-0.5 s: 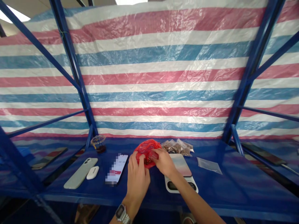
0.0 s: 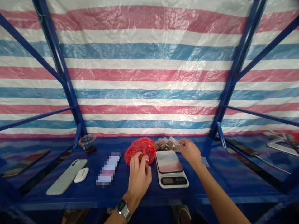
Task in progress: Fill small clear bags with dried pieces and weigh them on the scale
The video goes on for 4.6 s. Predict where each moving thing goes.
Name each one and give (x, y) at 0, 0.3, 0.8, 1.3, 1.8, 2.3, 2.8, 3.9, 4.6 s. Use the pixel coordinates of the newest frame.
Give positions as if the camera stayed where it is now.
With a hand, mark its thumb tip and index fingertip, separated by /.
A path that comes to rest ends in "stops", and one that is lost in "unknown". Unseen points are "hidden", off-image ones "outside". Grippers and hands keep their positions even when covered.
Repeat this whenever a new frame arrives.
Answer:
small clear zip bag: (205, 162) (193, 155) (155, 162) (147, 166) (144, 167) (143, 161) (139, 157) (133, 162) (133, 161)
left hand: (144, 163)/(148, 157) (149, 165)/(154, 160) (160, 167)/(154, 150) (152, 168)/(152, 154) (151, 171)/(149, 157) (151, 168)/(150, 157) (145, 162)/(142, 151) (138, 151)/(137, 152) (138, 151)/(137, 153)
right hand: (182, 145)/(180, 144) (193, 156)/(192, 155) (157, 156)/(157, 153) (150, 160)/(151, 156) (149, 162)/(150, 163) (146, 158)/(147, 159) (146, 154)/(146, 154) (149, 157)/(145, 157) (152, 153)/(147, 151)

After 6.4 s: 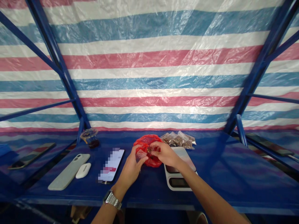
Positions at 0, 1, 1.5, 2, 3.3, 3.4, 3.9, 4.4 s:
small clear scoop cup: (151, 150) (148, 155) (148, 155) (149, 155) (147, 155) (147, 155) (146, 154) (156, 146)
left hand: (146, 155)/(143, 146) (148, 160)/(145, 146) (150, 160)/(148, 154) (149, 160)/(148, 150) (152, 164)/(148, 150) (153, 165)/(148, 152) (150, 163)/(146, 151) (143, 156)/(140, 157)
right hand: (152, 152)/(149, 148) (144, 163)/(142, 156) (144, 161)/(141, 153) (150, 160)/(142, 154) (149, 159)/(144, 154) (150, 159)/(143, 154) (149, 160)/(143, 155) (158, 148)/(151, 145)

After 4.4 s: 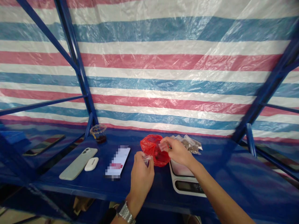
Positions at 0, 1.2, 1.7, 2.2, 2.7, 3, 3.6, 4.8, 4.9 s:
red plastic bag of dried pieces: (154, 149) (152, 141) stops
small clear zip bag: (147, 160) (138, 153) (135, 152) (135, 150) (138, 150) (144, 151) (146, 154) (136, 150) (136, 150)
small clear scoop cup: (163, 147) (157, 148) (153, 147) (153, 152) (155, 147) (159, 140) (148, 147) (156, 145) (154, 146)
left hand: (150, 156)/(147, 156) (144, 157)/(142, 150) (145, 153)/(142, 151) (144, 154)/(142, 151) (144, 151)/(143, 148) (145, 150)/(145, 147) (147, 153)/(147, 148) (143, 150)/(140, 149) (143, 150)/(140, 149)
right hand: (165, 149)/(159, 145) (163, 152)/(156, 149) (157, 153)/(150, 148) (154, 156)/(149, 152) (158, 152)/(152, 148) (161, 146)/(156, 142) (151, 148)/(145, 154) (159, 149)/(154, 144) (158, 150)/(153, 144)

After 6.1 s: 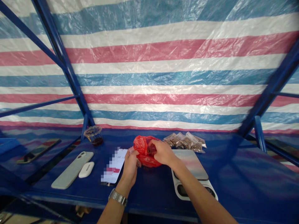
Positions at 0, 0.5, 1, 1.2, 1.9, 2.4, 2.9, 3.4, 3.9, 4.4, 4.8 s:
small clear zip bag: (137, 159) (137, 153) (143, 156) (142, 156) (143, 157) (143, 153) (141, 155) (139, 157) (136, 159) (137, 160) (138, 161)
small clear scoop cup: (152, 149) (158, 141) (145, 150) (145, 150) (146, 152) (150, 146) (159, 142) (154, 145) (154, 149) stops
left hand: (141, 152)/(140, 151) (142, 151)/(141, 152) (145, 153)/(145, 152) (145, 152)/(145, 151) (146, 156)/(146, 153) (147, 154)/(146, 150) (145, 155)/(141, 152) unknown
right hand: (156, 153)/(149, 147) (157, 144)/(154, 141) (151, 151)/(143, 152) (150, 151)/(140, 152) (146, 160)/(140, 155) (144, 152)/(143, 150) (157, 145)/(154, 141) (157, 145)/(153, 142) (152, 151)/(151, 149) (160, 152)/(151, 149) (158, 153)/(151, 149)

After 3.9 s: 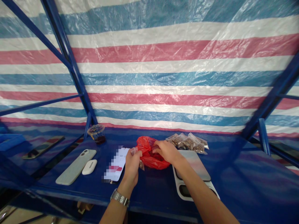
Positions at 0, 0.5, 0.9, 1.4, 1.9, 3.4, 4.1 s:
right hand: (154, 151)/(153, 148) (162, 152)/(153, 149) (160, 153)/(153, 149) (164, 150)/(156, 147) (162, 159)/(156, 156) (157, 160)/(152, 154) (157, 160)/(151, 154)

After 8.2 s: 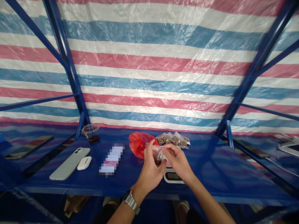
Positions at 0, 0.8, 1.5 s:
red plastic bag of dried pieces: (140, 144) (145, 148) (146, 148)
small clear zip bag: (158, 156) (169, 154) (175, 155)
left hand: (163, 159)/(155, 141) (137, 147)/(135, 142) (135, 150)/(136, 145)
right hand: (162, 149)/(161, 151) (167, 149)/(165, 146) (180, 145)/(175, 142)

